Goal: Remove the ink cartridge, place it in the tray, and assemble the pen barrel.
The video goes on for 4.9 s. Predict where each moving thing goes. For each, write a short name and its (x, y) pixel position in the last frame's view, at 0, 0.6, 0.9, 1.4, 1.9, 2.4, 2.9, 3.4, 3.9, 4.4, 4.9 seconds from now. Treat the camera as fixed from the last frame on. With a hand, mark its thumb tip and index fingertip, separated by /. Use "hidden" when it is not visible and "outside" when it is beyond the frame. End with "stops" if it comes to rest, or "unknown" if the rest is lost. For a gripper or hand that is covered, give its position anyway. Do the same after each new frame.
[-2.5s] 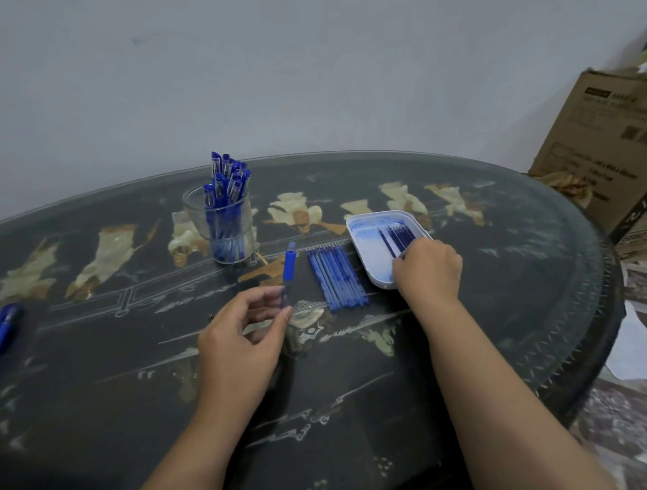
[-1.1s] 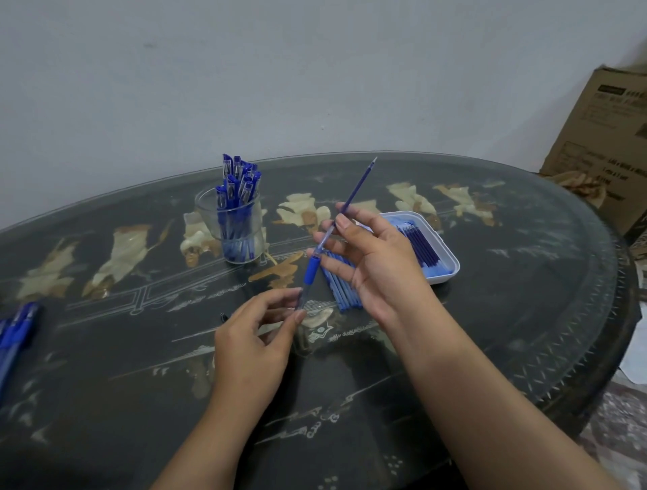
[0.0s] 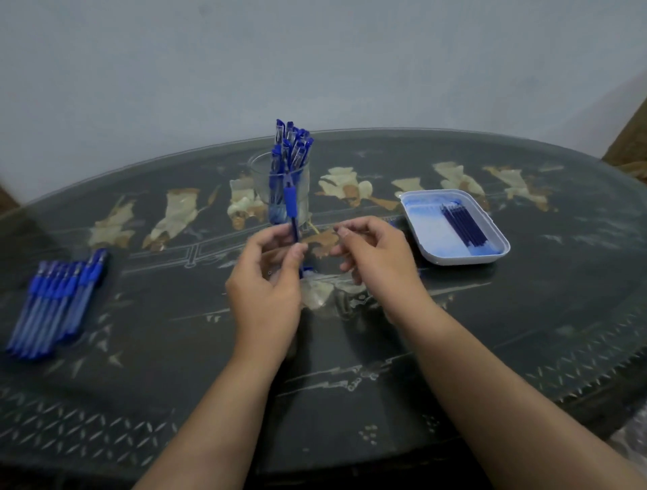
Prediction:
clear pen with blue grip: (294, 222) (233, 246) (257, 255) (267, 261) (268, 263) (271, 265) (270, 262) (270, 263) (261, 254) (279, 262) (278, 261)
dark blue ink refill: (294, 219) (233, 242) hidden hidden hidden hidden hidden hidden hidden hidden hidden
small metal pen tip: hidden (271, 283) (307, 223) (298, 228) (294, 236) (293, 235) (291, 234) (282, 225) (274, 217) (300, 227) (299, 226)
blue pen cap: (306, 270) (306, 270) (306, 270) (306, 270) (306, 270) (306, 270) (306, 270) (306, 270) (300, 264) (321, 199) (318, 204)
left hand: (299, 251)/(294, 231) (230, 271)/(233, 252) (246, 277)/(259, 256) (252, 280)/(269, 260) (255, 280)/(273, 261) (258, 281)/(275, 261) (257, 280)/(272, 260) (258, 280)/(273, 260) (251, 277)/(261, 256) (265, 286)/(278, 262) (263, 285)/(277, 262)
right hand: (342, 235)/(336, 235) (278, 280)/(277, 273) (320, 223)/(314, 219) (312, 226)/(306, 223) (304, 229)/(302, 216) (294, 235)/(307, 239) (299, 233)/(295, 226) (297, 234)/(300, 240) (304, 268)/(288, 245) (322, 209)/(332, 192) (317, 212)/(329, 194)

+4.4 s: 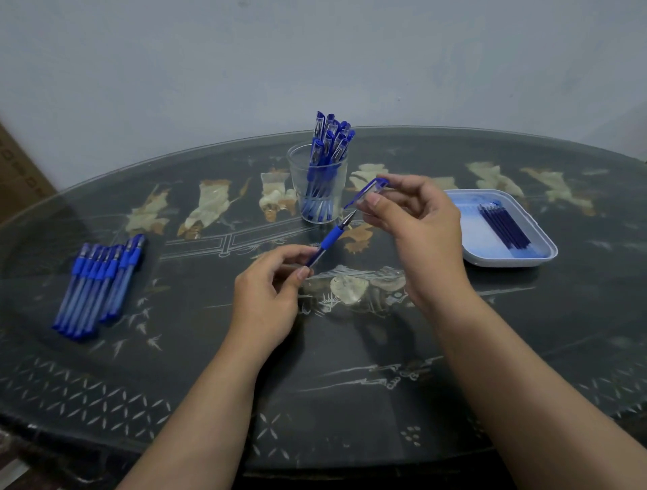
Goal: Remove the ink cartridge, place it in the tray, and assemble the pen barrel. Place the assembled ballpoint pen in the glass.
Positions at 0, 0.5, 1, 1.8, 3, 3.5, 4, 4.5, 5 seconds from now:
clear pen with blue grip: (318, 254) (317, 253) (312, 252) (332, 207) (313, 165) hidden hidden hidden hidden
blue pen cap: (365, 192) (361, 196) (338, 211) (367, 165) (312, 124) hidden hidden hidden hidden
clear pen with blue grip: (125, 278) (125, 278) (125, 278) (125, 278) (125, 278) (125, 278) (125, 278) (131, 278) (148, 261)
left hand: (303, 277)/(319, 253) (301, 276)/(318, 253) (296, 275)/(312, 255) (287, 255)/(289, 233) (260, 276)/(248, 257) (136, 283)/(126, 263) (97, 297)/(106, 278) stops
right hand: (368, 202)/(380, 184) (364, 204)/(377, 186) (335, 220)/(355, 212) (358, 186)/(381, 152) (313, 145)/(315, 140) (249, 247)/(250, 243) (132, 276)/(141, 279) (134, 272)/(139, 279) (152, 267)/(163, 274)

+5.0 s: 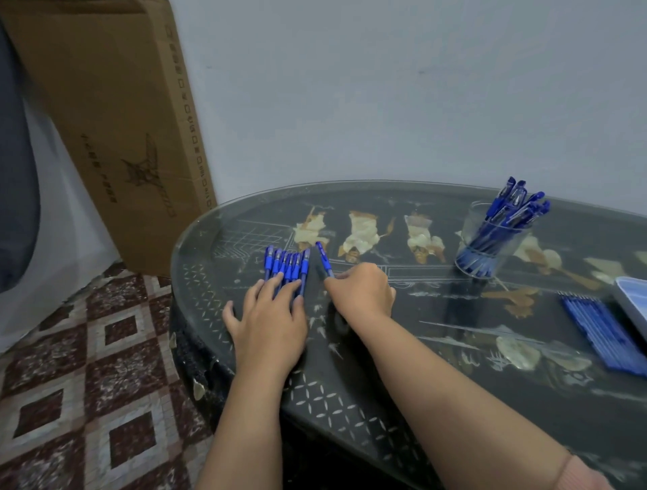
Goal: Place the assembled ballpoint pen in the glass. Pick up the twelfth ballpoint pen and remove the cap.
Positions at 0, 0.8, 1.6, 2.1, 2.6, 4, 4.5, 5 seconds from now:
clear pen with blue grip: (331, 274) (514, 328) (575, 339) (606, 335) (588, 335) stops
blue pen cap: (322, 254) (475, 317) (532, 328) (514, 316) (515, 324) (569, 330) stops
small metal pen tip: hidden hidden hidden (548, 320) (532, 323) (528, 320) (512, 299) (476, 323)
left hand: (296, 294)/(297, 278) (468, 306)/(462, 274) (518, 337)/(536, 328) (486, 311)/(512, 323) (498, 324)/(503, 319) (528, 331)/(533, 315) (498, 309)/(511, 303) (471, 327)/(491, 311)
right hand: (332, 280)/(335, 288) (545, 342)/(537, 335) (562, 339)/(553, 326) (584, 335)/(576, 319) (571, 335)/(560, 319) (579, 333)/(559, 317) (575, 331)/(560, 317) (580, 331)/(562, 311)

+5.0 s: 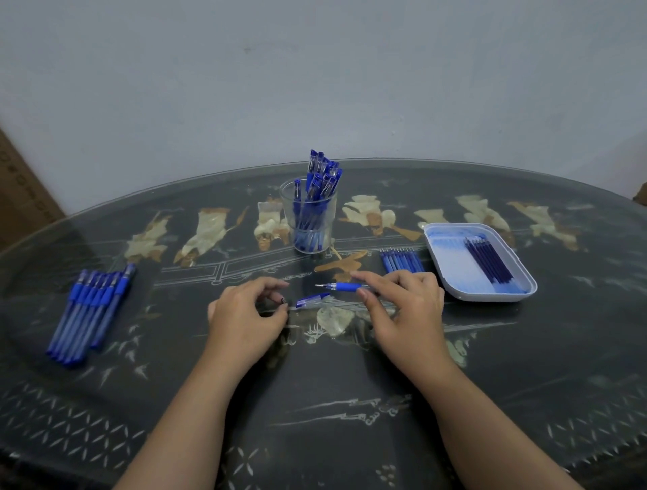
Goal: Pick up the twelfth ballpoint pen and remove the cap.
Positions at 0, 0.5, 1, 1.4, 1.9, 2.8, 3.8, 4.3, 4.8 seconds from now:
clear pen with blue grip: (362, 289) (369, 283) (378, 266) (359, 283) (355, 298) (328, 281) stops
pale blue ink refill: hidden hidden hidden (362, 278) (360, 291) (393, 255) (393, 283) stops
left hand: (286, 308)/(294, 289) (289, 308)/(294, 289) (294, 309)/(292, 281) (354, 320)/(341, 285) (347, 326)/(351, 299) (325, 306)/(328, 284) stops
right hand: (361, 290)/(351, 274) (365, 287)/(359, 274) (372, 266)/(367, 258) (366, 271)/(365, 268) (389, 252)/(382, 250) (400, 235)/(401, 212) (383, 266)/(389, 251) stops

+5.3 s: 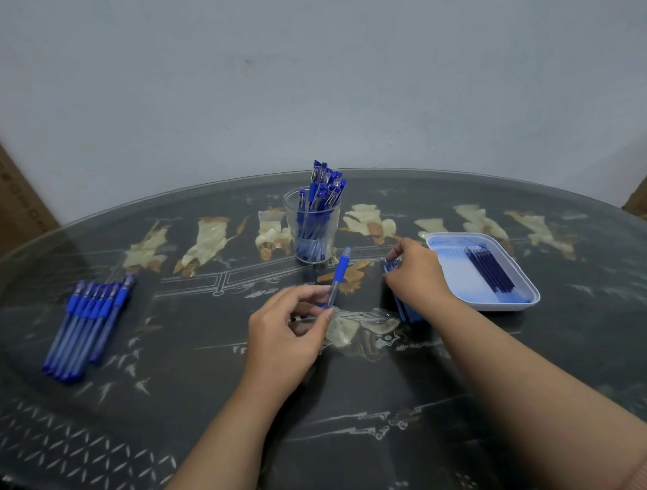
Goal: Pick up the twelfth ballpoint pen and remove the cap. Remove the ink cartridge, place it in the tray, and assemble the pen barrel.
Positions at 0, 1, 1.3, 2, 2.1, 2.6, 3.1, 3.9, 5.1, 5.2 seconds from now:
clear pen with blue grip: (335, 289) (350, 281) (393, 286) (386, 289) (388, 289) (395, 299) (397, 299) (397, 300) (279, 268) (250, 275)
dark blue ink refill: hidden hidden hidden (474, 265) (467, 252) (457, 225) (454, 237) (452, 220) (280, 263) (250, 270)
left hand: (331, 318)/(331, 294) (345, 309)/(348, 286) (388, 313)/(391, 290) (386, 316)/(386, 296) (387, 317)/(388, 296) (389, 319)/(399, 298) (388, 321)/(400, 300) (384, 322)/(397, 301) (279, 292)/(280, 272) (250, 299)/(249, 278)
right hand: (395, 276)/(390, 265) (434, 262)/(427, 258) (491, 283)/(473, 270) (495, 288)/(486, 288) (494, 276)/(479, 270) (439, 236)/(436, 219) (444, 240)/(444, 225) (439, 241)/(433, 228) (347, 292)/(347, 289) (323, 310)/(321, 302)

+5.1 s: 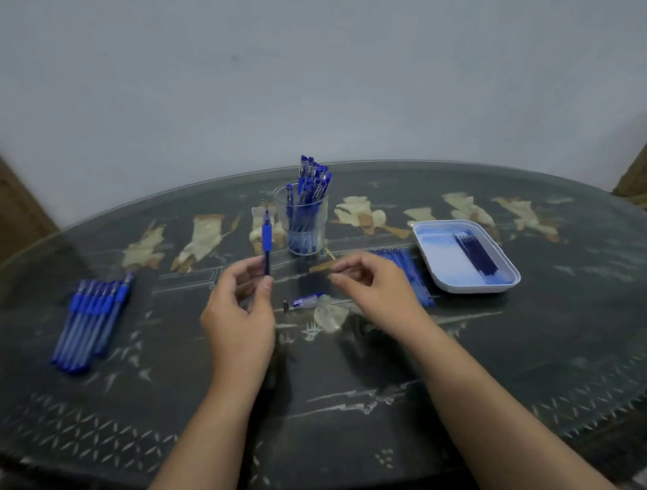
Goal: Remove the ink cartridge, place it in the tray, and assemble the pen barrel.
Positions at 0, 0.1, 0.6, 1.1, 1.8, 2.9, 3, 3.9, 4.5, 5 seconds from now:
clear pen with blue grip: (267, 260) (239, 267) (251, 283) (278, 292) (276, 295) (277, 292) (278, 292) (274, 290) (279, 290) (284, 294)
blue pen cap: (307, 300) (307, 300) (307, 300) (307, 300) (307, 300) (307, 300) (307, 300) (307, 300) (321, 251) (313, 247)
small metal pen tip: (286, 306) (286, 306) (288, 292) (299, 246) hidden (294, 252) (294, 253) (289, 250) (294, 251) (303, 257)
dark blue ink refill: (267, 255) (239, 262) (251, 277) hidden hidden hidden hidden hidden hidden hidden
left hand: (267, 282)/(267, 263) (241, 290)/(238, 270) (251, 306)/(252, 286) (269, 314)/(276, 293) (270, 315)/(277, 295) (272, 315)/(279, 283) (271, 314)/(279, 281) (268, 312)/(275, 277) (272, 314)/(279, 281) (273, 316)/(283, 284)
right hand: (333, 280)/(333, 277) (312, 299)/(310, 291) (290, 292)/(292, 289) (309, 244)/(305, 245) (287, 257)/(293, 256) (295, 262)/(295, 254) (297, 258)/(291, 245) (301, 263)/(302, 244) (313, 252)/(320, 231) (309, 242)/(318, 225)

